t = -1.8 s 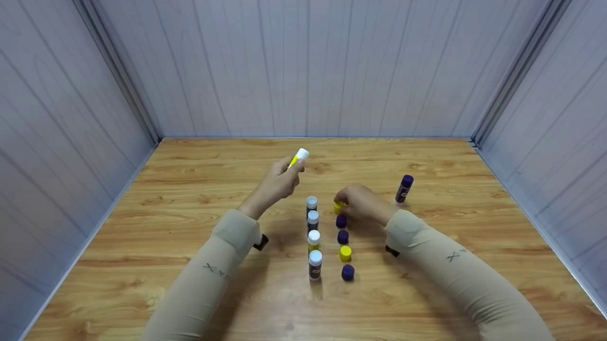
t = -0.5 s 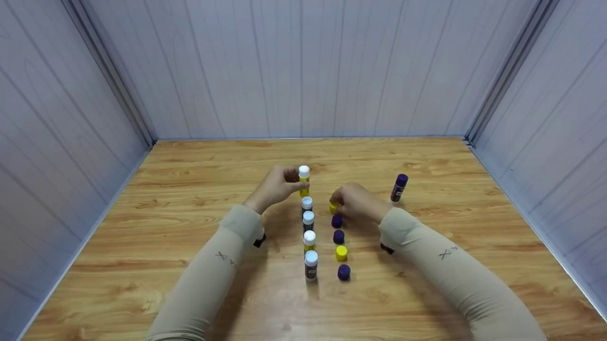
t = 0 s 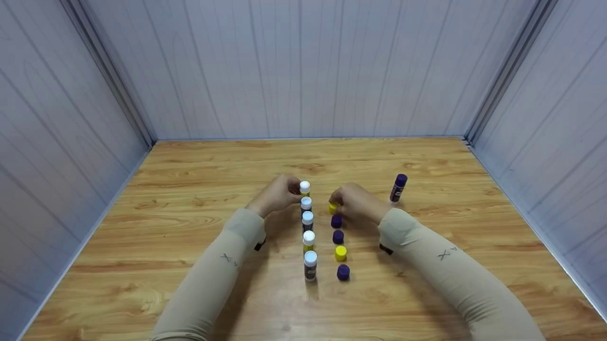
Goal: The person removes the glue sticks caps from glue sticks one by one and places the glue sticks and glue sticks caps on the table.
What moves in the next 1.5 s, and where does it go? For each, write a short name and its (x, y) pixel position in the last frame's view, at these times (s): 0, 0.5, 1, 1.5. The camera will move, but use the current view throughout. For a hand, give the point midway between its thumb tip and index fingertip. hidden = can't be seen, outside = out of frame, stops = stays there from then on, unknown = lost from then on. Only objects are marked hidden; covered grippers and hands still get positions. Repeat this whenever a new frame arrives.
right hand: (331, 206) (330, 205) (330, 203) (353, 176)

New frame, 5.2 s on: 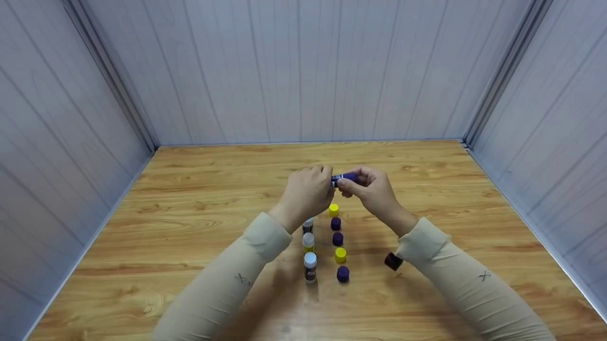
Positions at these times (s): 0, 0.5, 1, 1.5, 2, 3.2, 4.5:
purple glue stick: (336, 180) (333, 183) (325, 186) (322, 187) (321, 188) (302, 184) (293, 163)
purple glue stick cap: (349, 177) (345, 181) (336, 186) (333, 187) (332, 188) (347, 185) (339, 177)
left hand: (325, 183) (320, 183) (312, 183) (308, 184) (309, 185) (288, 190) (299, 171)
right hand: (337, 179) (331, 182) (328, 185) (329, 187) (327, 187) (343, 186) (335, 174)

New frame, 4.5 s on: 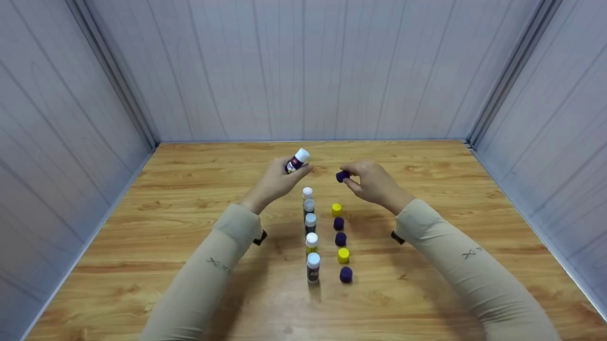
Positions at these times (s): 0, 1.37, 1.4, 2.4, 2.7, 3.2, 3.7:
purple glue stick: (297, 162) (290, 158) (290, 158) (299, 171) (302, 178) (306, 184) (308, 185)
purple glue stick cap: (342, 176) (334, 197) stops
left hand: (303, 171) (291, 160) (291, 160) (301, 170) (303, 178) (305, 186) (304, 188)
right hand: (338, 174) (331, 195) stops

